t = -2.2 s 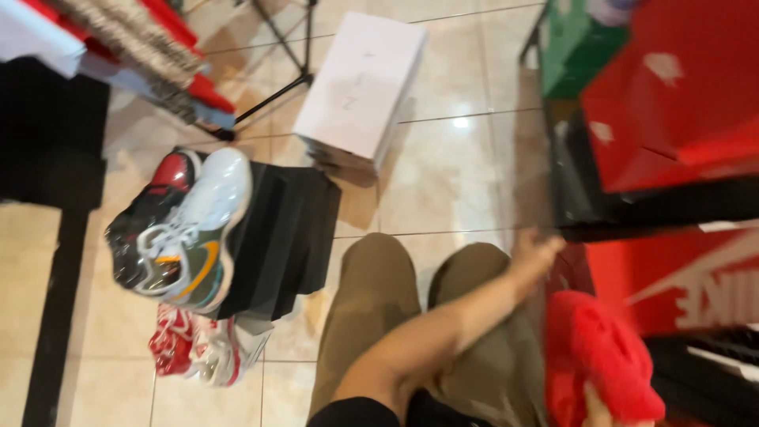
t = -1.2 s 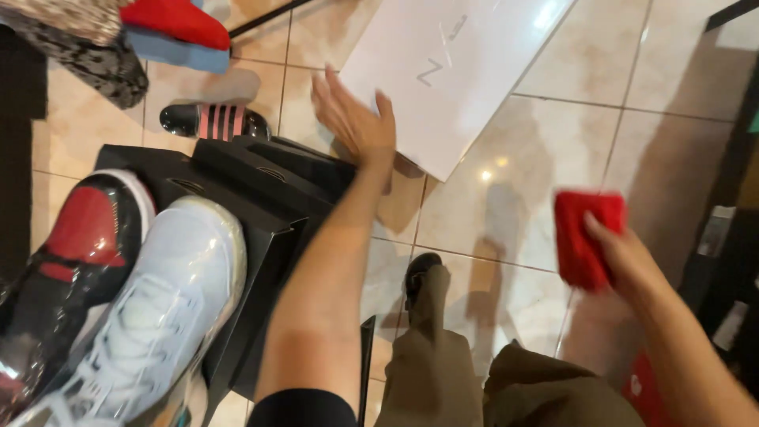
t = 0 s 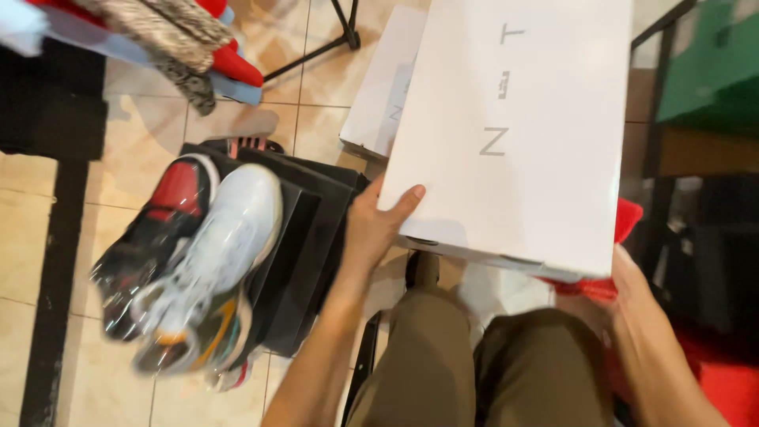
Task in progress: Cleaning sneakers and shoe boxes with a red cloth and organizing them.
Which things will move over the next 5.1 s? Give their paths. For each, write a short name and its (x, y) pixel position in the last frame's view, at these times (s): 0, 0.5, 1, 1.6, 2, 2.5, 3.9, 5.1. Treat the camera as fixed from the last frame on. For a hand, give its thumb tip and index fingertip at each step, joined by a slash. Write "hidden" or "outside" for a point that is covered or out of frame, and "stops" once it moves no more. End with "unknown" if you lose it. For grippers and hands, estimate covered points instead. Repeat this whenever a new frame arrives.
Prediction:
red cloth: (607, 267) (558, 400) outside (723, 348) outside (635, 293) outside outside
white NXXT shoe box: (512, 125) outside (530, 412) outside outside outside outside outside
left hand: (427, 197)/(403, 180) outside/(314, 391) (416, 373)/(355, 316) (368, 425)/(333, 352) outside/(365, 386) outside/(384, 377) unknown

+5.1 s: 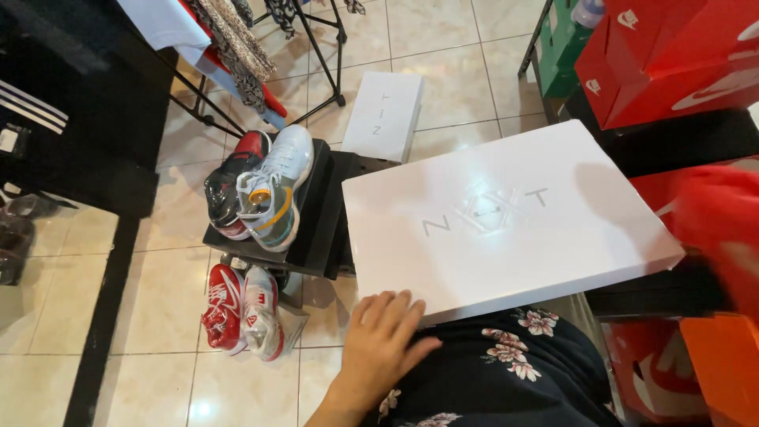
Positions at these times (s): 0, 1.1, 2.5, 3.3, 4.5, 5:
red cloth: (721, 231) (460, 170) (434, 204) (574, 151) (495, 158) (531, 120)
white NXXT shoe box: (498, 223) (508, 211) (523, 193) (497, 200) stops
left hand: (429, 333)/(416, 299) (387, 279)/(344, 230) (414, 164)/(391, 150) (400, 229)/(357, 206) (381, 236)/(369, 225) (382, 235)/(375, 225)
right hand: (632, 243)/(632, 211) (457, 153)/(454, 139) (506, 168)/(450, 195) (586, 152)/(600, 122) (536, 175)/(507, 140) (501, 156)/(518, 123)

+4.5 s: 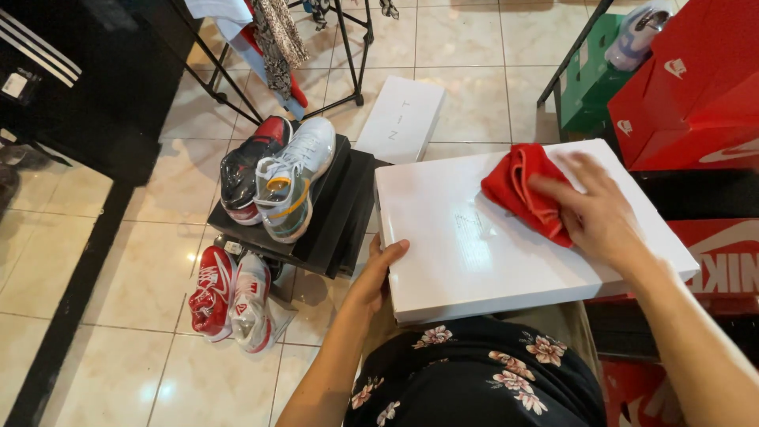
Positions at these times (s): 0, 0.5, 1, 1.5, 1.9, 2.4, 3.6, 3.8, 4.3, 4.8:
red cloth: (528, 190) (567, 158) (638, 190) (608, 196) (409, 206) (479, 256) (541, 262) (551, 215) (572, 118) (558, 167)
white NXXT shoe box: (522, 228) (524, 233) (524, 227) (517, 230) (525, 230) (521, 229) (475, 189) (486, 152) (517, 55) (510, 112)
left hand: (401, 246)/(385, 233) (403, 246)/(392, 233) (404, 239)/(384, 239) (397, 244)/(379, 243) (396, 249)/(377, 248) (386, 269)/(375, 254) (347, 226)/(337, 243) (360, 219)/(355, 237) (452, 114)/(443, 132) (472, 156)/(457, 162)
right hand: (565, 212)/(544, 174) (531, 188)/(553, 159) (590, 222)/(609, 199) (577, 239)/(584, 202) (436, 241)/(412, 207) (529, 301)/(486, 252) (522, 277)/(518, 269) (518, 270)/(516, 260) (588, 183)/(579, 183) (569, 180)/(562, 184)

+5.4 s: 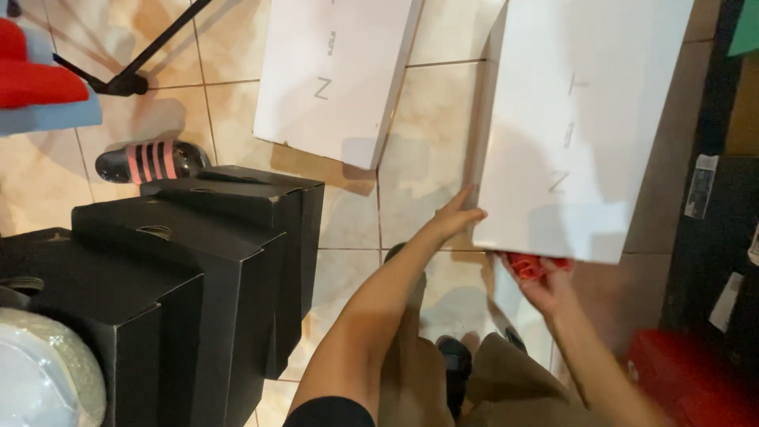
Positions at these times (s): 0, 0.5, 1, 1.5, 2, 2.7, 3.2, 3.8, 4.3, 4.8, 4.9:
red cloth: (536, 264) (498, 258) (480, 87) (512, 91) (687, 304) outside outside outside outside outside outside
white NXXT shoe box: (572, 125) (611, 87) stops
white NXXT shoe box: (336, 65) (336, 65) (391, 92) (400, 99) (408, 111) (476, 419) outside outside outside outside outside
left hand: (477, 212)/(464, 184) (309, 114)/(262, 104) (334, 140)/(345, 149) (333, 172)/(350, 158) (287, 325)/(323, 261) outside outside outside outside unknown
right hand: (542, 252)/(531, 242) (514, 259)/(509, 256) (466, 106)/(490, 73) (486, 111)/(503, 75) (754, 355)/(693, 292) outside outside outside outside outside outside

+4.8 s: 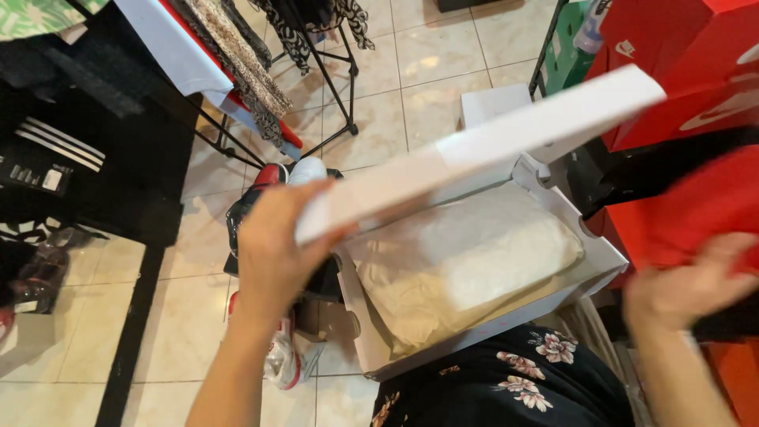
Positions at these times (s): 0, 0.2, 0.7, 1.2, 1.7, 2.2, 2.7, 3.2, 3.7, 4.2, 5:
red cloth: (709, 208) (557, 168) (494, 151) (718, 243) (415, 264) (359, 254) (408, 303) (524, 195) (497, 190) (507, 173) (531, 213)
white NXXT shoe box: (474, 243) (463, 243) (457, 244) (463, 265) (466, 262) (476, 263) (462, 257) (460, 268) (447, 262) (437, 187) (487, 96)
left hand: (350, 225)/(325, 180) (338, 174)/(316, 143) (326, 177)/(305, 151) (441, 401)/(425, 362) (364, 327)/(367, 303) (372, 329)/(369, 301) (356, 284)/(318, 290) (377, 258)/(357, 250) (340, 265)/(347, 282) (342, 245)/(355, 259) (467, 139)/(455, 150)
right hand: (742, 245)/(727, 248) (555, 186)/(559, 176) (476, 174)/(485, 154) (714, 224)/(698, 237) (442, 298)/(417, 269) (394, 283)/(365, 258) (440, 332)/(416, 297) (507, 244)/(513, 213) (498, 236)/(495, 203) (509, 199)/(511, 179) (539, 219)/(545, 204)

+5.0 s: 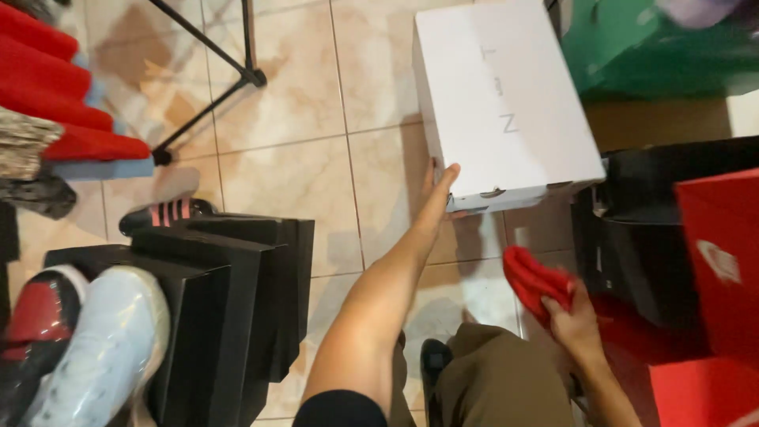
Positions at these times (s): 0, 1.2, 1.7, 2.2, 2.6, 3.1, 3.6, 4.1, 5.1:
red cloth: (537, 285) (520, 215) (460, 245) (461, 242) (453, 281) outside outside outside outside
white NXXT shoe box: (504, 101) (481, 119) (492, 130) (485, 142) (491, 120) stops
white and green sneaker with yellow swoosh: (101, 353) (101, 353) (101, 353) (101, 353) (101, 353) (101, 353) (123, 360) (145, 424) hidden
left hand: (454, 170)/(434, 160) (438, 171)/(426, 171) (445, 177)/(426, 178) (440, 178)/(417, 180) (414, 270)/(410, 259) outside outside outside outside
right hand: (547, 301)/(560, 272) (540, 213)/(553, 165) (472, 234)/(475, 231) (476, 237)/(476, 234) (482, 283)/(468, 262) (532, 426)/(456, 410) outside outside outside

